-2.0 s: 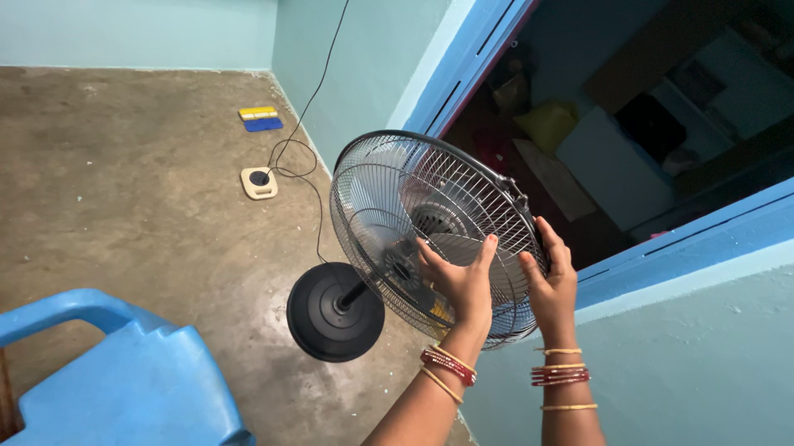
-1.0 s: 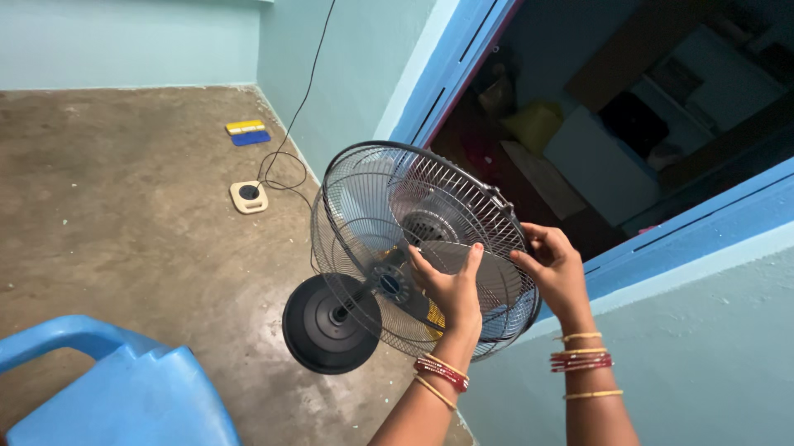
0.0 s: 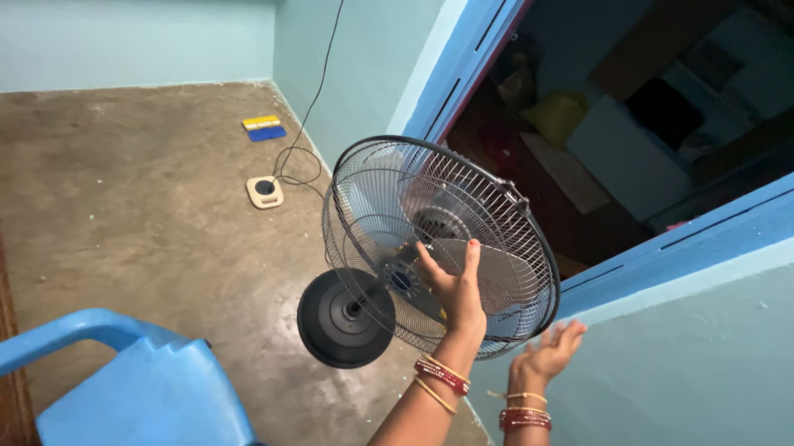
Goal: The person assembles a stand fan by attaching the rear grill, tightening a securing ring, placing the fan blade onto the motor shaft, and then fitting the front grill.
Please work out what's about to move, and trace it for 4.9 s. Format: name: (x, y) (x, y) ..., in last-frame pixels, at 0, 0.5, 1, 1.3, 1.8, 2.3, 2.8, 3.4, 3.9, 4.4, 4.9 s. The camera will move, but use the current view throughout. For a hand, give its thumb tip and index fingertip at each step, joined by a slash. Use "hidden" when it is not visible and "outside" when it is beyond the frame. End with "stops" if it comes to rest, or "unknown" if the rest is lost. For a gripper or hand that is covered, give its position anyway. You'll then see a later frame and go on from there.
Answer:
round wire front fan grill: (429, 250) (437, 252) (434, 255) (431, 259) (433, 268) (423, 263) (430, 255) (442, 226) (456, 232) (474, 244) (472, 253)
left hand: (474, 243)/(418, 244) (473, 244)/(419, 240) (456, 235)/(414, 240) (440, 231)/(411, 241) (441, 251)/(413, 252) (445, 301)/(429, 232) (439, 327)/(452, 296) (428, 303)/(445, 295) (417, 291)/(447, 296) (414, 297)/(441, 302) (418, 292)/(445, 302)
right hand: (581, 329)/(579, 327) (532, 342)/(502, 336) (526, 341)/(488, 346) (492, 349)/(462, 347) (484, 359)/(459, 339) (476, 372)/(457, 340) (490, 365)/(478, 335) (490, 357)/(482, 338) (437, 332)/(463, 331) (431, 329)/(431, 308) (416, 323)/(434, 319)

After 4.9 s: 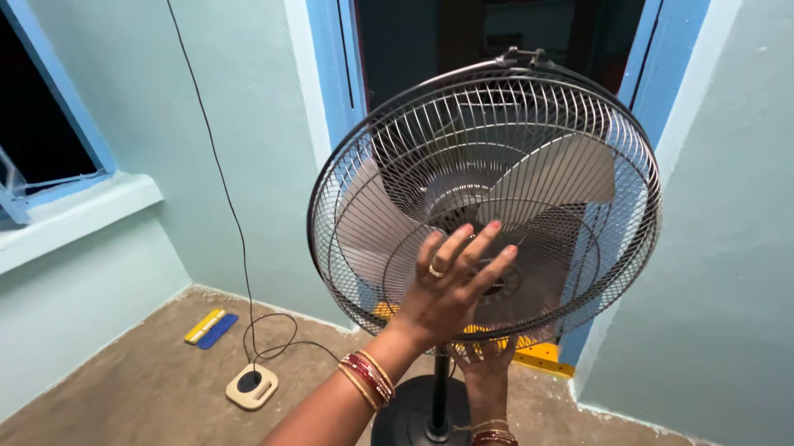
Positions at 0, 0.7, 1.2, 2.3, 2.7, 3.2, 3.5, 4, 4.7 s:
round wire front fan grill: (486, 213) (494, 208) (489, 201) (510, 197) (503, 204) (500, 209) (497, 209) (489, 212) (501, 210)
left hand: (474, 277)/(511, 250) (491, 276)/(530, 200) (478, 312)/(521, 257) (498, 246)/(536, 170) (501, 254)/(520, 184) (495, 255)/(512, 185) (492, 252)/(511, 184) (492, 253)/(510, 182) (488, 257)/(506, 187)
right hand: (499, 346)/(511, 329) (498, 344)/(514, 326) (499, 339)/(529, 345) (485, 342)/(526, 317) (499, 344)/(525, 330) (490, 338)/(529, 340) (490, 336)/(535, 337) (481, 339)/(526, 345) (503, 331)/(505, 322)

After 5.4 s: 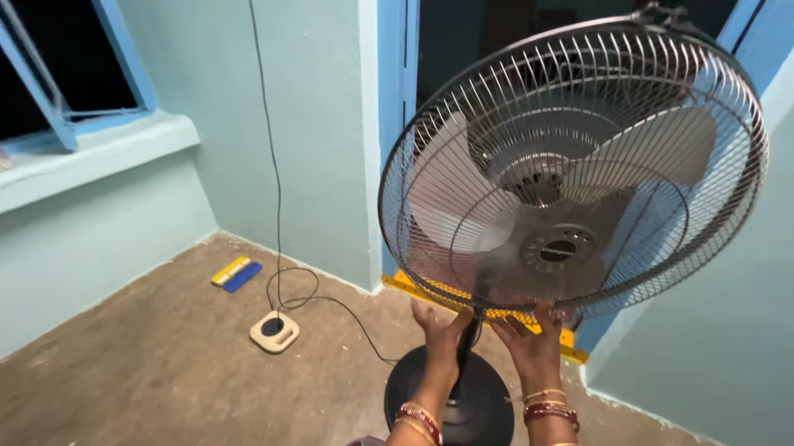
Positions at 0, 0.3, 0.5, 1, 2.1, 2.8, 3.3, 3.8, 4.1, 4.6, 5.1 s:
round wire front fan grill: (573, 177) (565, 174) (557, 184) (540, 176) (540, 179) (534, 178) (547, 186) (575, 185) (547, 180) (530, 183) (547, 191)
left hand: (474, 307)/(411, 292) (481, 303)/(448, 299) (483, 310)/(459, 292) (484, 299)/(460, 287) (486, 300)/(469, 286) (482, 297)/(462, 289) (477, 301)/(463, 294) (486, 308)/(453, 297) (477, 301)/(453, 299) (472, 292)/(455, 288) (472, 296)/(455, 290)
right hand: (544, 304)/(540, 298) (542, 304)/(538, 302) (539, 308)/(545, 309) (553, 319)/(547, 315) (538, 312)/(535, 301) (537, 310)/(536, 300) (565, 316)/(551, 303) (566, 316)/(561, 303) (562, 316)/(554, 306) (570, 322)/(557, 317) (588, 322)/(557, 300)

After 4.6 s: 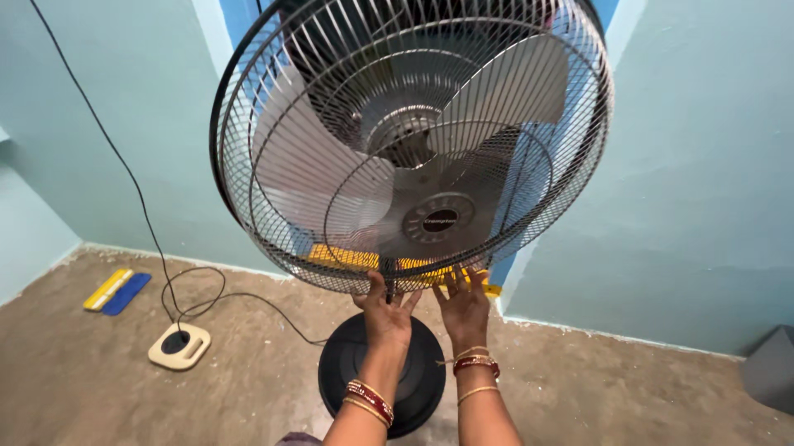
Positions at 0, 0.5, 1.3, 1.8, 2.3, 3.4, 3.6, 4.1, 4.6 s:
round wire front fan grill: (416, 142) (434, 148) (446, 146) (482, 180) (476, 244) (435, 153) (437, 147) (441, 154) (448, 163)
left hand: (377, 274)/(363, 270) (377, 279)/(362, 273) (374, 281)/(359, 279) (355, 277)/(354, 278) (364, 258)/(401, 237) (362, 270)/(419, 277) (360, 269)/(391, 259) (377, 273)/(371, 257) (373, 274)/(395, 244)
right hand: (480, 274)/(469, 271) (495, 271)/(465, 256) (493, 286)/(457, 270) (507, 292)/(522, 284) (564, 294)/(629, 230) (495, 235)/(602, 225) (490, 232)/(598, 218) (491, 235)/(596, 212) (496, 246)/(606, 222)

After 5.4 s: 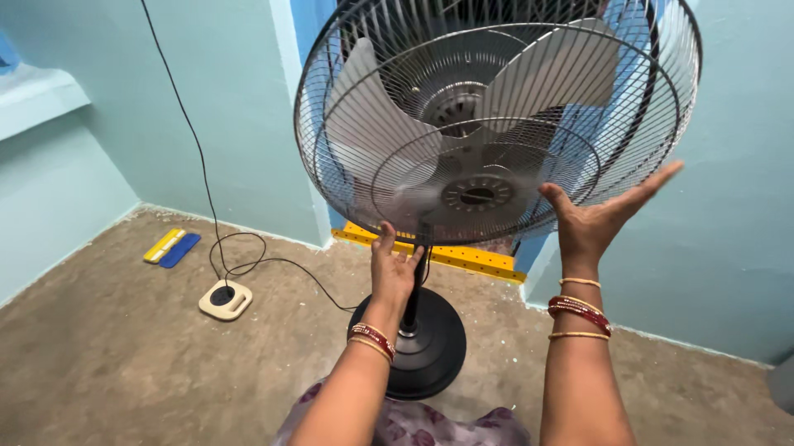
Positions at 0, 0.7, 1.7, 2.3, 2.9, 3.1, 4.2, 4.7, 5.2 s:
round wire front fan grill: (494, 109) (487, 119) (480, 122) (469, 125) (459, 122) (452, 110) (419, 109) (414, 100) (427, 118)
left hand: (384, 229)/(394, 225) (381, 241)/(372, 237) (380, 238)/(368, 244) (386, 236)/(370, 243) (433, 205)/(425, 220) (503, 220)/(446, 196) (507, 244)/(540, 215) (504, 242)/(534, 211) (497, 248)/(527, 219)
right hand: (538, 191)/(668, 173) (529, 197)/(636, 172) (529, 194)/(628, 171) (523, 195)/(625, 166) (523, 191)/(624, 162) (522, 185)/(624, 160) (576, 196)/(573, 183) (566, 197)/(566, 185) (608, 177)/(600, 166)

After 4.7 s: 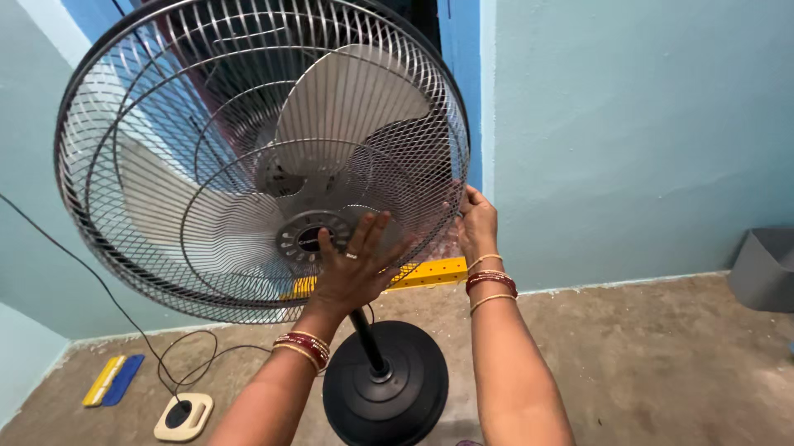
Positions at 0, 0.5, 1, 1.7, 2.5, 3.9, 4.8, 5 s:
round wire front fan grill: (263, 159) (279, 173) (295, 169) (341, 160) (367, 157) (346, 154) (348, 141) (340, 145)
left hand: (401, 270)/(412, 234) (399, 276)/(411, 242) (381, 265)/(409, 246) (362, 286)/(388, 253) (368, 270)/(390, 248) (354, 254)/(376, 235) (363, 252)/(381, 228) (355, 260)/(374, 228)
right hand: (460, 194)/(456, 182) (478, 170)/(473, 158) (468, 210)/(444, 204) (404, 275)/(378, 266) (411, 290)/(379, 273) (399, 281)/(378, 265) (388, 283)/(370, 260) (388, 280)/(367, 258)

